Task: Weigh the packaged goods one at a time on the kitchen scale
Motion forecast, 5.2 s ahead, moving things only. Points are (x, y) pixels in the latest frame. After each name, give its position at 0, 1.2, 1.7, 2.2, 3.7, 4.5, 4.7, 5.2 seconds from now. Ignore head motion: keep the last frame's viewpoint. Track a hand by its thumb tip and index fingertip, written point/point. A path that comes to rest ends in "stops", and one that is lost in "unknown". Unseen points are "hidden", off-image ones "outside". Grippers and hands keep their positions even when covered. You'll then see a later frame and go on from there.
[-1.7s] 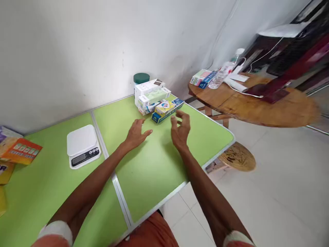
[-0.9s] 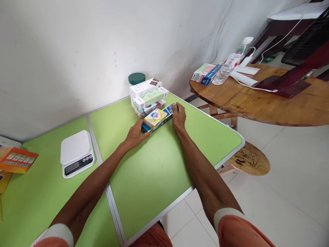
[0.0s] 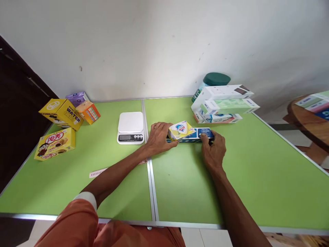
small yellow soap box: (181, 130) (128, 119) (126, 120) (126, 121) (128, 121) (108, 133) (92, 140) (68, 133)
left hand: (178, 142)/(176, 128) (125, 129)/(122, 116) (124, 129)/(118, 114) (109, 122)/(105, 112) (128, 127)/(124, 116) (115, 140)/(109, 129) (103, 146)/(95, 135) (74, 139)/(67, 131)
right hand: (203, 133)/(206, 131) (128, 118)/(132, 112) (134, 122)/(137, 115) (141, 122)/(143, 116) (127, 124)/(132, 115) (112, 136)/(115, 128) (96, 144)/(100, 132) (93, 143)/(97, 135)

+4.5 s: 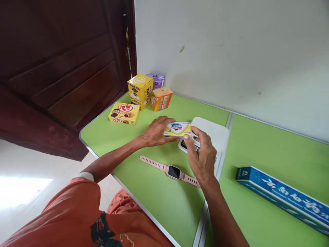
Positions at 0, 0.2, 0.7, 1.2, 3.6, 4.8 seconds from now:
small yellow soap box: (179, 129) (162, 127) (137, 107) (139, 104) stops
blue toothpaste box: (288, 198) (288, 198) (288, 198) (288, 198) (203, 125) (203, 125)
left hand: (179, 139)/(176, 124) (164, 137)/(160, 122) (137, 114)/(135, 104) (139, 113)/(138, 98) (182, 115)/(177, 107) (185, 116)/(178, 109)
right hand: (186, 136)/(189, 127) (167, 134)/(171, 123) (163, 132)/(166, 124) (174, 137)/(175, 130) unknown

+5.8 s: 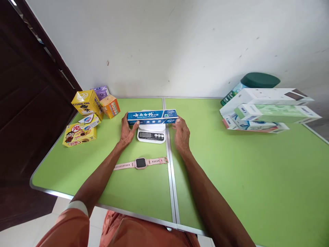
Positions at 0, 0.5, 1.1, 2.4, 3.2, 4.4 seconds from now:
blue toothpaste box: (153, 117) (153, 117) (154, 119) (87, 126) (92, 116) (90, 114)
left hand: (139, 121)/(129, 113) (141, 123)/(129, 112) (141, 124)/(129, 115) (66, 137)/(58, 126) (77, 121)/(67, 110) (78, 120)/(58, 108)
right hand: (178, 119)/(171, 118) (176, 119)/(169, 119) (174, 120)/(170, 119) (99, 125)/(106, 124) (103, 123)/(106, 116) (108, 126)/(110, 118)

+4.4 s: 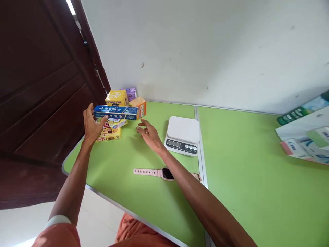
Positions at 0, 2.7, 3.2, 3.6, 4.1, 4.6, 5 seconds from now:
pale green and white box: hidden outside outside outside (249, 134) (189, 132) (191, 132)
white and blue soap box: hidden outside outside (285, 169) stops
pink and white box: (306, 152) (278, 172) (289, 177) stops
large white box: (304, 126) (309, 130) (291, 137) stops
right hand: (136, 127)/(137, 119) outside/(320, 162) outside/(326, 161) outside (279, 142)/(265, 131) (210, 136)/(204, 130) (216, 136)/(206, 130)

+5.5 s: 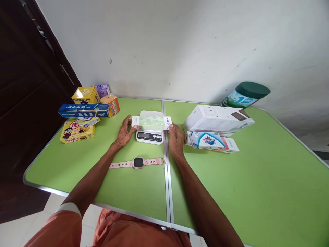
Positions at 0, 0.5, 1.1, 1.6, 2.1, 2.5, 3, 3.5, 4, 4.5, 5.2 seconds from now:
pale green and white box: (152, 123) (152, 123) (151, 123) (151, 123) (151, 123) (155, 122) (134, 135) (87, 147) (83, 141) stops
left hand: (136, 125)/(131, 115) (137, 126)/(132, 116) (139, 127)/(135, 118) (140, 128)/(135, 118) (140, 129)/(134, 117) (142, 128)/(134, 117) (120, 146)/(111, 130) (77, 155)/(71, 145) (72, 150)/(64, 139) (138, 142)/(134, 126) (198, 144)/(192, 125)
right hand: (172, 125)/(166, 123) (171, 124)/(166, 124) (171, 124)/(165, 124) (170, 125)/(165, 124) (169, 124)/(165, 124) (169, 126)/(166, 124) (154, 137)/(154, 129) (106, 149)/(104, 142) (104, 149)/(102, 142) (210, 141)/(208, 132) (227, 142)/(225, 137)

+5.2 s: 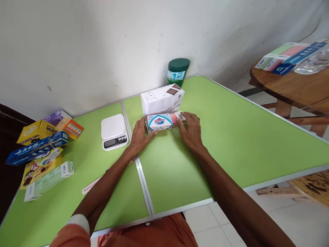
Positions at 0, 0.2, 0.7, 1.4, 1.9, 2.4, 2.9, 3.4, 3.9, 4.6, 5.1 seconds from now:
white and blue soap box: (160, 122) (159, 122) (126, 126) (109, 134) (111, 133) stops
left hand: (157, 131)/(148, 117) (158, 131)/(149, 116) (126, 134)/(114, 121) (109, 140)/(101, 133) (110, 139)/(100, 129) (99, 139)/(97, 131) (99, 139)/(100, 132) (100, 139)/(101, 133) (102, 140)/(103, 134) (108, 140)/(104, 134) (111, 139)/(103, 130)
right hand: (176, 119)/(176, 115) (172, 122)/(167, 120) (133, 127)/(132, 122) (112, 134)/(113, 129) (118, 131)/(119, 125) (123, 127)/(124, 126) (123, 127)/(123, 129) (122, 127)/(123, 128) (122, 128)/(123, 127) (122, 129)/(124, 126) (121, 130)/(119, 126)

